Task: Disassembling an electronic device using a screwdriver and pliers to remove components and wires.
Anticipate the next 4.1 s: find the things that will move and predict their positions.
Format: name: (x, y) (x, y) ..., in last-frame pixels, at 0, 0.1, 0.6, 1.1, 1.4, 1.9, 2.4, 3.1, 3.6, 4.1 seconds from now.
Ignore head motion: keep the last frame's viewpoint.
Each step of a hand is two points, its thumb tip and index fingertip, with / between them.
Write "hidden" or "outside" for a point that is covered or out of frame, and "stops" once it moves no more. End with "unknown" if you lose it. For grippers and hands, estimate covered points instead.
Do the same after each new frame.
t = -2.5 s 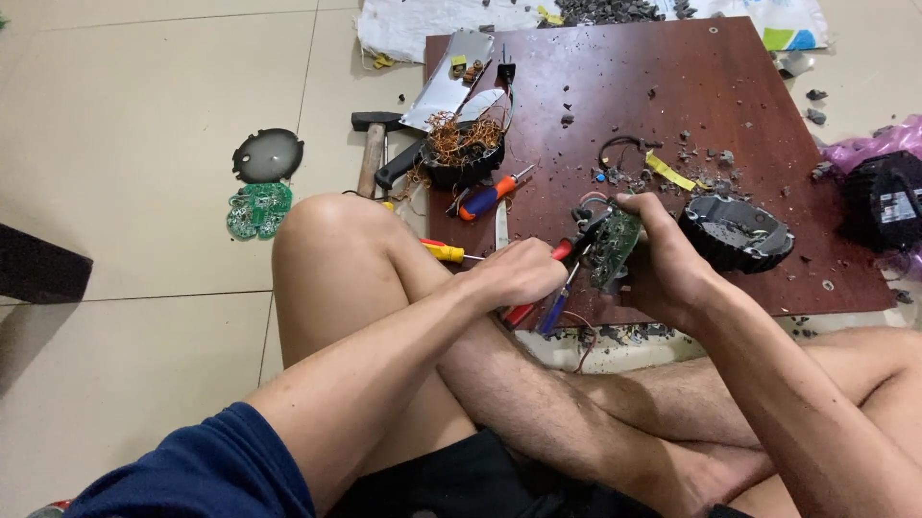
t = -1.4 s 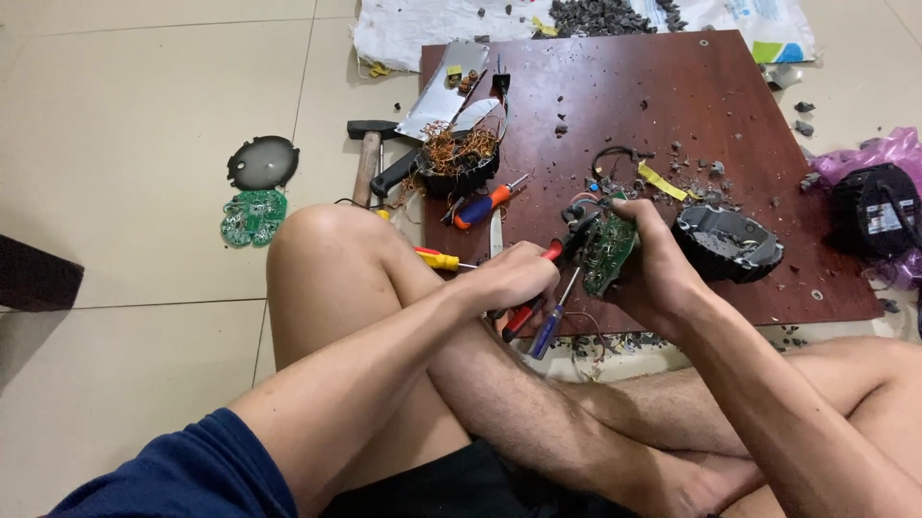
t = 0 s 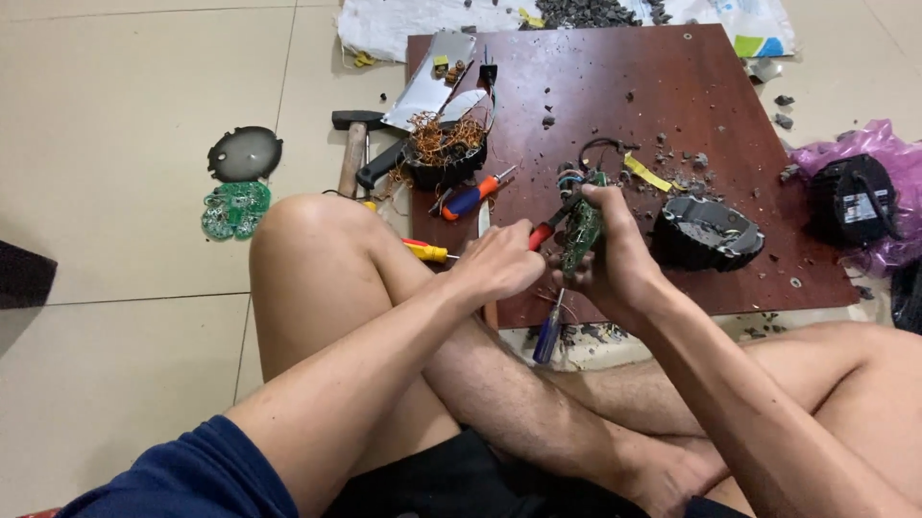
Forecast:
green circuit board: (582, 233) (583, 232) (564, 225) (605, 245) (607, 240) (627, 211) (655, 222) (647, 218) (642, 213) (631, 220)
red-handled pliers: (543, 233) (544, 229) (528, 265) (541, 252) (545, 245) (546, 231) stops
left hand: (523, 266)/(529, 257) (523, 263)/(526, 252) (530, 271)/(538, 282) (531, 283)/(534, 287) (543, 282)/(546, 283) (528, 267)/(537, 240) (520, 261)/(544, 210) (523, 259)/(536, 220) (528, 258)/(532, 242) (532, 261)/(538, 246)
right hand: (582, 175)/(566, 206) (583, 175)/(567, 203) (529, 244)/(571, 226) (614, 193)/(577, 222) (622, 188)/(581, 212) (661, 156)/(595, 185) (685, 176)/(597, 214) (682, 163)/(606, 186) (680, 161)/(612, 184) (663, 164)/(608, 195)

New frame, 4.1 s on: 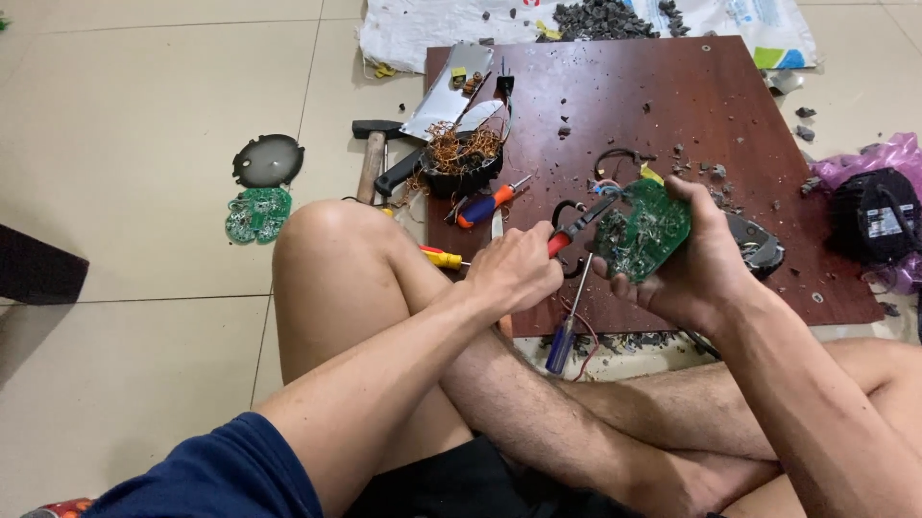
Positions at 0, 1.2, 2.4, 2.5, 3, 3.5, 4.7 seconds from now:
green circuit board: (643, 230) (627, 281) (581, 173) (581, 173) (581, 173) (580, 171) (560, 233)
red-handled pliers: (560, 239) (555, 240) (565, 249) (568, 260) (568, 266) (552, 262) (522, 266)
short curved black cable: (562, 219) (562, 219) (562, 219) (562, 219) (591, 206) (526, 200) (526, 200)
curved gray resin chunk: hidden hidden (591, 199) (591, 199) (589, 198) (587, 197) (571, 270)
left hand: (544, 270)/(549, 255) (539, 269)/(545, 248) (541, 274)/(544, 257) (541, 282)/(549, 262) (541, 288)/(547, 269) (531, 291)/(530, 276) (567, 235)/(547, 226)
right hand: (674, 176)/(619, 206) (641, 256)/(654, 272) (650, 177)/(650, 184) (610, 183)/(596, 205) (601, 208)/(597, 201) (600, 165)/(600, 180) (585, 259)/(589, 256)

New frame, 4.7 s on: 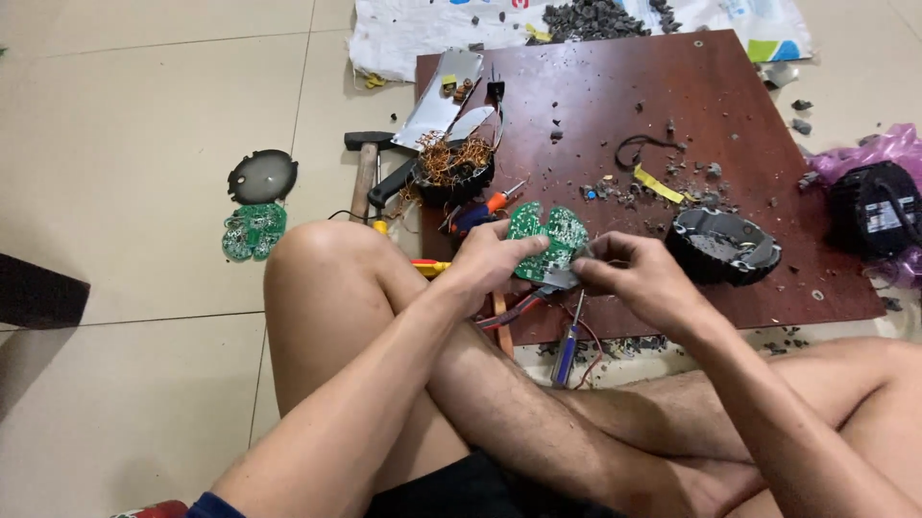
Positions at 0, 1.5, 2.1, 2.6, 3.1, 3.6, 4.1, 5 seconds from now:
green circuit board: (547, 243) (554, 245) (625, 285) (622, 292) (611, 286) stops
blue-handled long screwdriver: (572, 332) (572, 332) (572, 332) (572, 332) (570, 289) (590, 310) (589, 319) (589, 309)
curved gray resin chunk: (563, 278) (640, 197) stops
left hand: (554, 245)/(537, 234) (516, 246)/(545, 232) (557, 278)/(559, 276) (542, 278)/(545, 265) (565, 327)/(552, 306) (573, 332)/(584, 328) (572, 359)/(581, 336) (583, 359)/(584, 333)
right hand: (574, 269)/(580, 264) (578, 234)/(579, 225) (649, 287)/(660, 258) (633, 297)/(644, 276) (622, 312)/(638, 282) (615, 311)/(643, 269) stops

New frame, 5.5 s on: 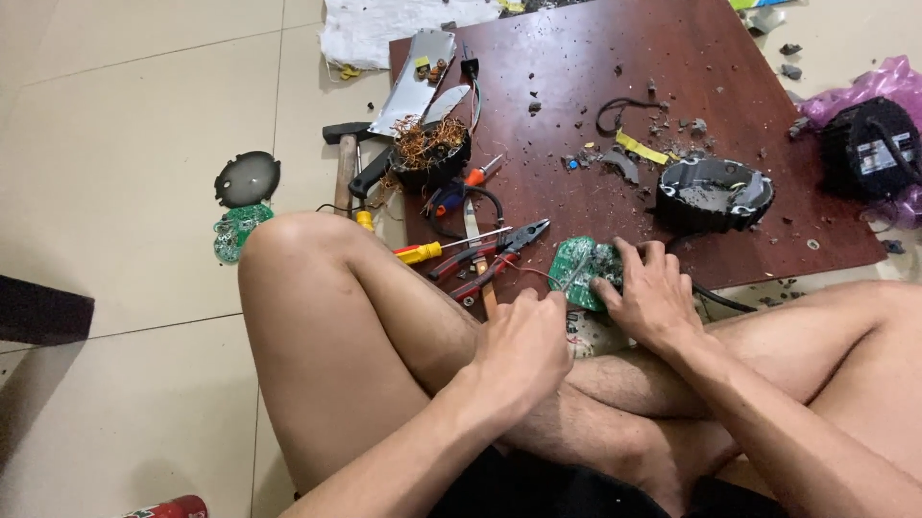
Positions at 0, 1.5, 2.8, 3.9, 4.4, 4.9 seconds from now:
blue-handled long screwdriver: (563, 289) (560, 262) (543, 290) (553, 300) (563, 282) (499, 229)
left hand: (551, 339)/(552, 319) (561, 282)/(574, 271) (540, 319)/(551, 319) (551, 322)/(566, 321) (568, 301)/(586, 298) (505, 266)/(503, 241)
right hand: (601, 284)/(621, 245) (589, 297)/(607, 255) (644, 246)/(654, 229) (594, 297)/(620, 256) (600, 293)/(630, 252) (594, 259)/(612, 247)

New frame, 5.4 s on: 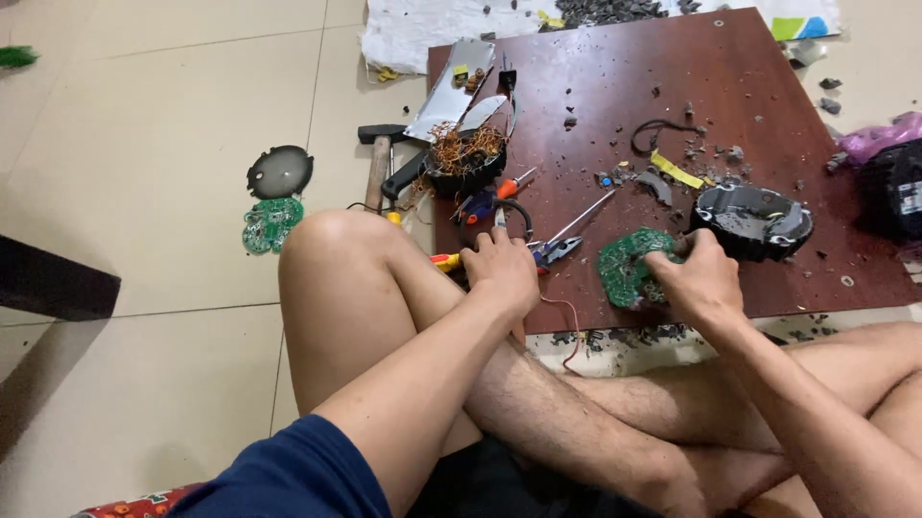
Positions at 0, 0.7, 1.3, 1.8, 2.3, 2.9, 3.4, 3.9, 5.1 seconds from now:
green circuit board: (637, 268) (668, 286) (655, 305) (625, 317) (638, 311) (649, 307) (636, 314) (652, 289) (624, 301)
red-handled pliers: (537, 256) (559, 244) (596, 254) (588, 273) (614, 285) (637, 290) (628, 320) (635, 248) (634, 282)
left hand: (516, 275)/(508, 250) (534, 266)/(512, 232) (549, 269)/(557, 238) (541, 268)/(545, 252) (561, 265)/(559, 257) (590, 300)/(581, 313) (601, 313)/(588, 332) (564, 242)/(562, 236) (561, 268)/(559, 257)
right hand: (655, 258)/(679, 254) (684, 261)/(676, 265) (668, 283)/(658, 292) (643, 299)/(637, 302) (654, 283)/(643, 290) (665, 262)/(654, 295) (664, 267)/(653, 287) (670, 263)/(667, 265) (651, 287)/(649, 267)

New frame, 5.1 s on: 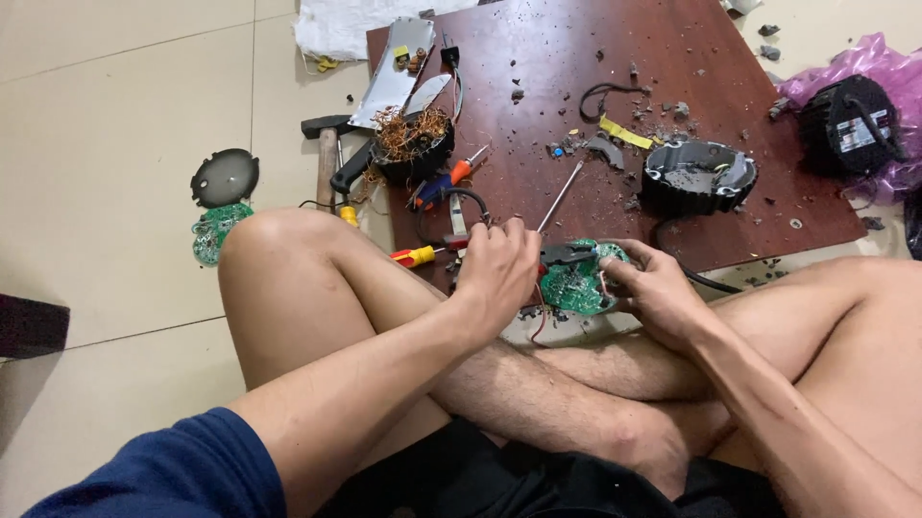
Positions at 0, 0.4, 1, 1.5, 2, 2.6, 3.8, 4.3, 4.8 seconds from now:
green circuit board: (582, 278) (582, 281) (595, 272) (601, 267) (580, 273) stops
red-handled pliers: (543, 259) (549, 259) (548, 281) (548, 276) (566, 260) (481, 226) (468, 233) stops
left hand: (517, 252)/(514, 242) (520, 262)/(516, 250) (558, 290)/(551, 303) (552, 297)/(542, 305) (541, 286)/(536, 289) (497, 238)/(494, 249) (482, 237)/(478, 253) stops
right hand: (605, 261)/(603, 242) (605, 267)/(603, 247) (612, 262)/(613, 243) (620, 250)/(629, 228) (616, 248)/(615, 231) (600, 216)/(600, 210) (528, 200)/(529, 201) (565, 191)/(569, 189) (574, 198)/(575, 195)

